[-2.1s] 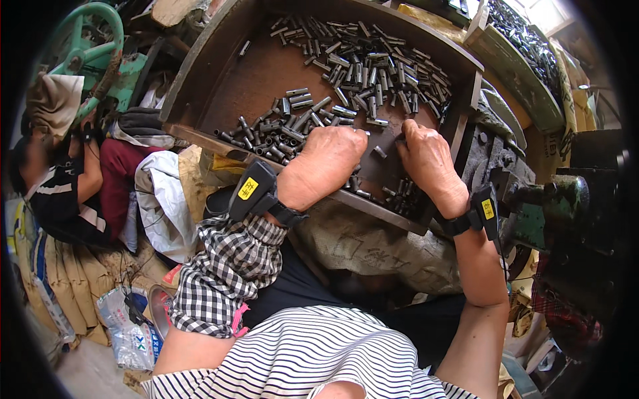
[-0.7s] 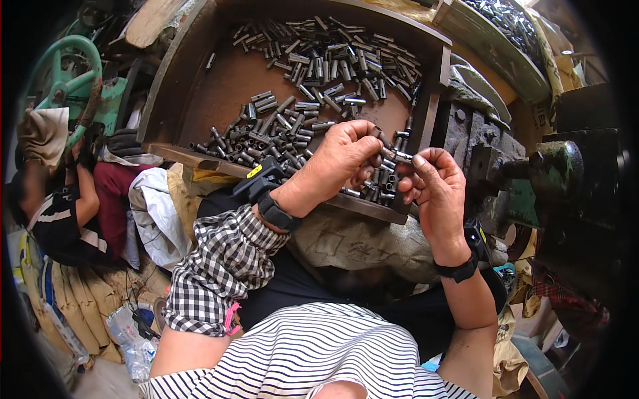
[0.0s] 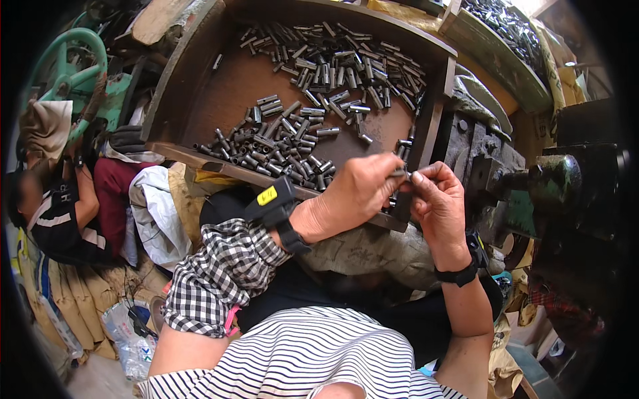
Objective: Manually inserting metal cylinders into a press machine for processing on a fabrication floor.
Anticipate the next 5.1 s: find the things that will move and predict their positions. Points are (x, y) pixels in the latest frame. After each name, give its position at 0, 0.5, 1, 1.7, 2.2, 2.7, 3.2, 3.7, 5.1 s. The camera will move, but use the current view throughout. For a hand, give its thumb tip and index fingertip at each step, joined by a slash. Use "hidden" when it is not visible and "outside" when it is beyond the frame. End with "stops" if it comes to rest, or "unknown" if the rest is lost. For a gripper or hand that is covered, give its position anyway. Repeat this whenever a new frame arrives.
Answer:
handful of metal cylinders: (397, 176) (374, 134) (367, 132) (389, 156) (399, 169) (395, 159) (394, 164) (393, 181) (457, 160)
left hand: (401, 182)/(399, 169) (378, 144)/(387, 134) (364, 142)/(368, 130) (396, 161)/(399, 157) (400, 172)/(404, 169) (395, 154)/(397, 155) (398, 161)/(398, 165) (402, 195)/(396, 188) (460, 164)/(455, 161)
right hand: (420, 172)/(424, 178) (414, 117)/(419, 116) (406, 112)/(412, 105) (427, 169)/(423, 159) (419, 174)/(418, 163) (423, 178)/(421, 170) (420, 178)/(423, 176) (419, 193)/(423, 185) (572, 309)/(579, 302)

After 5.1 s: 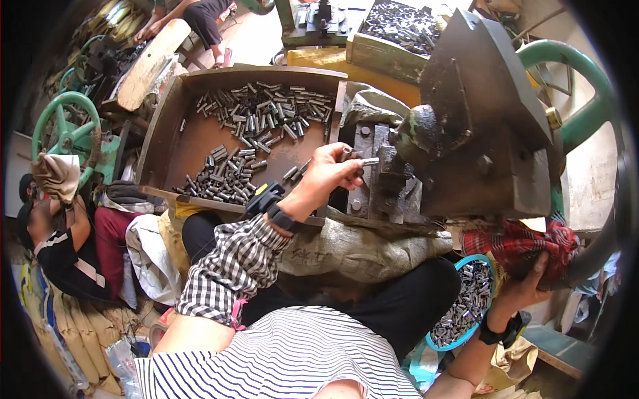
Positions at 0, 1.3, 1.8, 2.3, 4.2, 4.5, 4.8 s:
press handwheel wrapped in red plaid cloth: (529, 249) (549, 260) (551, 262) (553, 264) (519, 251) stops
handful of metal cylinders: (357, 159) (372, 154) (366, 159) (371, 156) hidden hidden hidden
left hand: (359, 161)/(357, 160) (380, 164)/(378, 162) (367, 167)/(373, 159) (379, 163)/(380, 160) (286, 193)/(285, 184) (278, 183)/(275, 175) (270, 189)/(267, 179)
right hand: (544, 255)/(554, 246) (570, 256)/(593, 227) unknown

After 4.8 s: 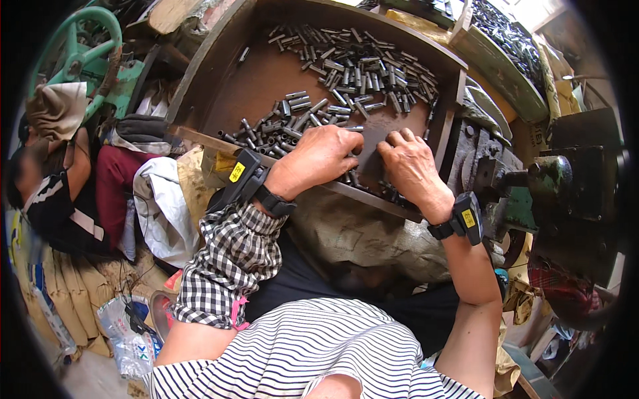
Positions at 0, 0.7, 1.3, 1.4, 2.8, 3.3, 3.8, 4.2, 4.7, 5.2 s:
handful of metal cylinders: hidden hidden (389, 158) (391, 159) (410, 168) (414, 166) (412, 170) (414, 172) (394, 161) (362, 163)
left hand: (356, 163)/(353, 149) (362, 166)/(359, 159) (393, 165)/(388, 160) (396, 165)/(392, 161) (407, 163)/(409, 161) (409, 160)/(409, 160) (407, 160)/(407, 161) (414, 172)/(412, 170) (387, 166)/(398, 146) (358, 164)/(354, 154)
right hand: (392, 158)/(388, 149) (410, 186)/(412, 170) (426, 174)/(425, 172) (428, 173)/(425, 172) (427, 176)/(428, 163) (438, 166)/(433, 167) (432, 170)/(428, 173) (433, 171)/(431, 174) (409, 163)/(411, 160) (408, 153)/(408, 146)

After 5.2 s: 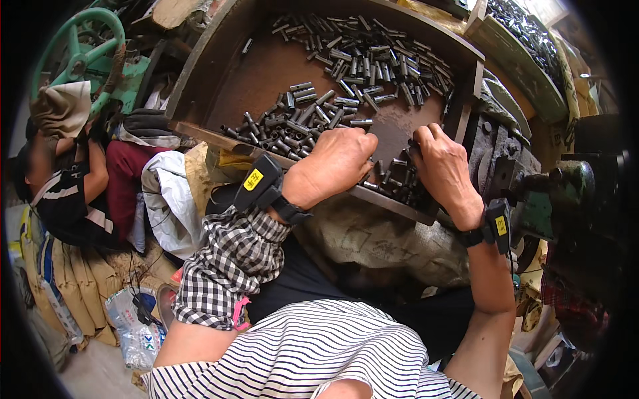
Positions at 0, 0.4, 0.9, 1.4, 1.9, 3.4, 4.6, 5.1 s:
handful of metal cylinders: (372, 160) (381, 158) (407, 153) (408, 152) (419, 161) (397, 146) (424, 156) (425, 164)
left hand: (367, 160)/(364, 149) (380, 161)/(374, 151) (403, 146)/(408, 148) (408, 142)/(408, 146) (402, 171)/(422, 147) (397, 158)/(399, 153) (420, 149)/(421, 151) (416, 153)/(416, 156)
right hand: (421, 150)/(422, 142) (422, 181)/(429, 159) (440, 161)/(435, 160) (436, 159)/(432, 160) (425, 157)/(424, 165) (437, 176)/(438, 173) (450, 175)/(454, 173) (443, 183)/(450, 177)

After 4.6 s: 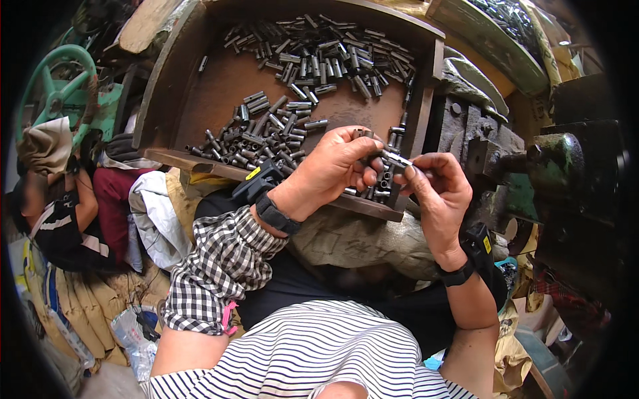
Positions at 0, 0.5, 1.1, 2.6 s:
left hand: (377, 143)/(379, 144) (373, 147)/(374, 151) (366, 132)/(366, 141) (386, 151)/(389, 146)
right hand: (412, 166)/(417, 163) (405, 175)/(412, 169) (390, 178)/(384, 181) (415, 209)/(413, 204)

